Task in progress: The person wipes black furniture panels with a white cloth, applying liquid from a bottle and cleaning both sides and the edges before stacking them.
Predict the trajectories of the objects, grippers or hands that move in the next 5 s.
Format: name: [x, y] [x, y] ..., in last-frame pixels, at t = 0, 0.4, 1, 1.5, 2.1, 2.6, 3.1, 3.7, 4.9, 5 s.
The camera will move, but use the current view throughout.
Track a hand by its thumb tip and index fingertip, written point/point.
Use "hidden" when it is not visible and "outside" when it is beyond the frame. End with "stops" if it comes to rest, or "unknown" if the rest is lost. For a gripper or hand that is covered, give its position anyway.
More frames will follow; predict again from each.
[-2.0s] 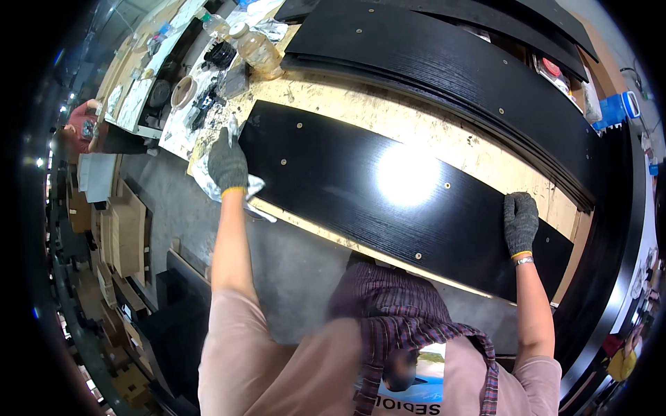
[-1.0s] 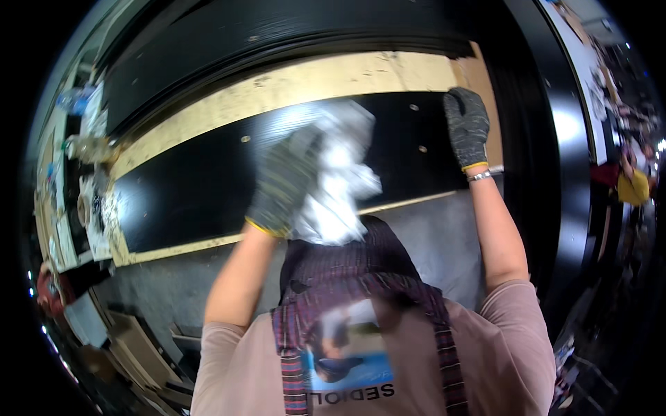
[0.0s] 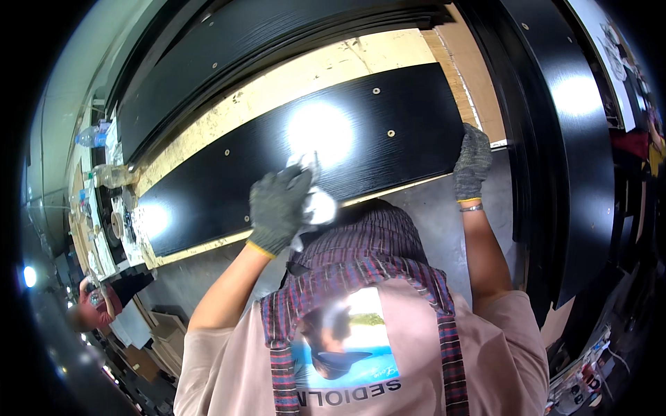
stained white cloth: [308, 198] [311, 190] [323, 193] [286, 197] [325, 188] [365, 178] [326, 189] [226, 231] [156, 240] [162, 237]
left hand: [303, 200]/[311, 176] [314, 199]/[331, 179] [336, 194]/[345, 175] [310, 196]/[323, 176] [348, 200]/[360, 181] [412, 184]/[434, 165] [377, 183]/[384, 167] [264, 200]/[264, 197] [160, 205]/[156, 206] [151, 206]/[151, 209]
right hand: [466, 135]/[463, 126] [466, 134]/[463, 126] [465, 133]/[464, 125] [464, 135]/[462, 127] [467, 134]/[464, 126] [464, 134]/[465, 123] [479, 134]/[476, 121] [480, 122]/[481, 109] [300, 203]/[294, 190] [266, 219]/[260, 203]

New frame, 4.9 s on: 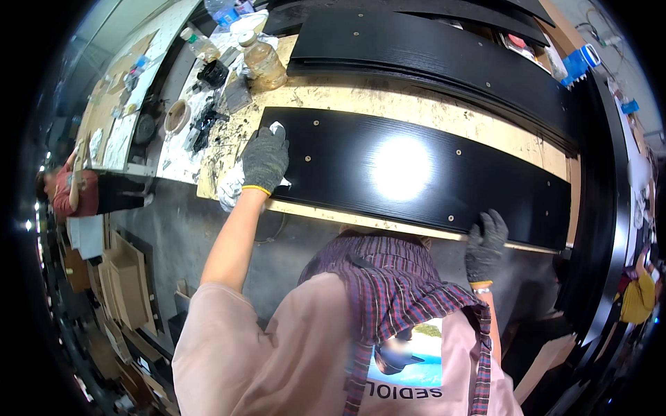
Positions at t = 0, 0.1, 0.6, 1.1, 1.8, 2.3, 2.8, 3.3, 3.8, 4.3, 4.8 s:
stained white cloth: [248, 172] [250, 174] [329, 179] [384, 192] [396, 190] [390, 183] [319, 152] [292, 167] [304, 161] [335, 177] [327, 175]
white-capped bottle of amber liquid: [263, 62] [263, 62] [263, 62] [263, 62] [263, 62] [263, 62] [263, 62] [261, 65] [353, 109] [412, 131] [370, 118]
left hand: [290, 138]/[275, 135] [265, 130]/[254, 133] [400, 204]/[410, 189] [386, 195]/[387, 184] [400, 171]/[403, 158] [363, 155]/[366, 148] [293, 140]/[298, 129] [283, 155]/[292, 141] [298, 145]/[308, 125] [330, 156]/[340, 138] [319, 159]/[328, 142]
right hand: [478, 227]/[483, 215] [447, 227]/[455, 211] [423, 244]/[424, 233] [422, 200]/[436, 178] [428, 180]/[420, 167] [415, 165]/[414, 157] [336, 113]/[338, 105] [243, 64]/[256, 50] [331, 135]/[340, 113] [372, 143]/[377, 143] [343, 129]/[357, 122]

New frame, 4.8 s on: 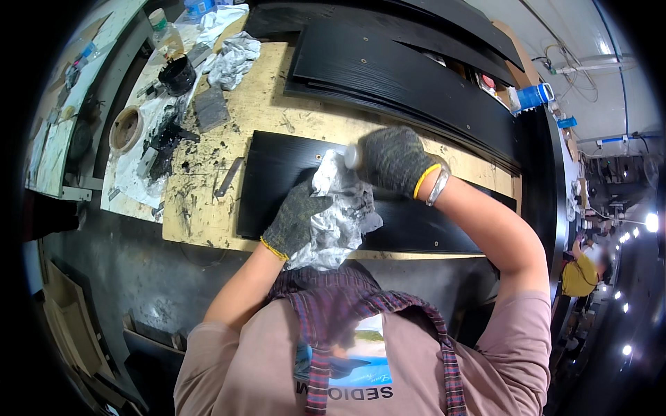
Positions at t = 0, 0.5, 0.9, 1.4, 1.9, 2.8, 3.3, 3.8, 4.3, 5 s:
stained white cloth: [338, 213] [299, 224] [294, 224] [390, 215] [405, 230] [399, 214] [273, 189] [395, 195] [392, 192] [485, 219]
white-capped bottle of amber liquid: [398, 164] [257, 53] [268, 71] [289, 59] stops
left hand: [332, 197]/[335, 176] [287, 224]/[293, 200] [284, 231]/[279, 209] [423, 246]/[441, 228] [421, 246]/[428, 226] [421, 232]/[431, 207] [306, 167]/[297, 143] [436, 207]/[445, 186] [415, 204]/[422, 179] [494, 252]/[504, 243]
right hand: [361, 168]/[373, 161] [234, 40]/[251, 29] [280, 54]/[288, 33] [476, 182]/[483, 175] [477, 189]/[483, 182] [481, 192]/[486, 185] [483, 191]/[487, 185] [482, 192]/[486, 186] [496, 202]/[503, 195] [504, 238]/[503, 235]

